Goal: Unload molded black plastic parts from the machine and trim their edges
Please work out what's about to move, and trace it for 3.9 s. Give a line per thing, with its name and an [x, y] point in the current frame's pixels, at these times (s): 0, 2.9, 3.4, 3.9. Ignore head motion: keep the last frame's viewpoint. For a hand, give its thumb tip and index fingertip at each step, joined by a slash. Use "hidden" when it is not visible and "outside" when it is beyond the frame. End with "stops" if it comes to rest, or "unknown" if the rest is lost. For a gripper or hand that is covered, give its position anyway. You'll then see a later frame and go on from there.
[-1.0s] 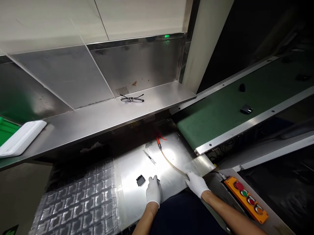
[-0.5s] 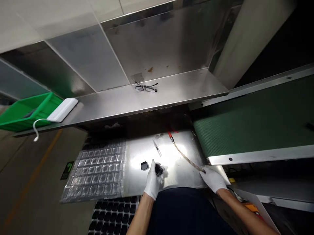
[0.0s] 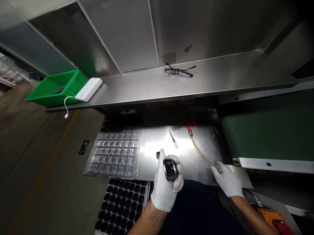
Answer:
black molded plastic housing: [170, 169] hidden [169, 164] [172, 163]
slim metal trimming knife: [173, 140] [186, 156] [206, 174] [213, 184]
right hand: [213, 166]/[216, 163] [191, 158]/[189, 157] [212, 180]/[210, 178] [218, 190]/[214, 190]

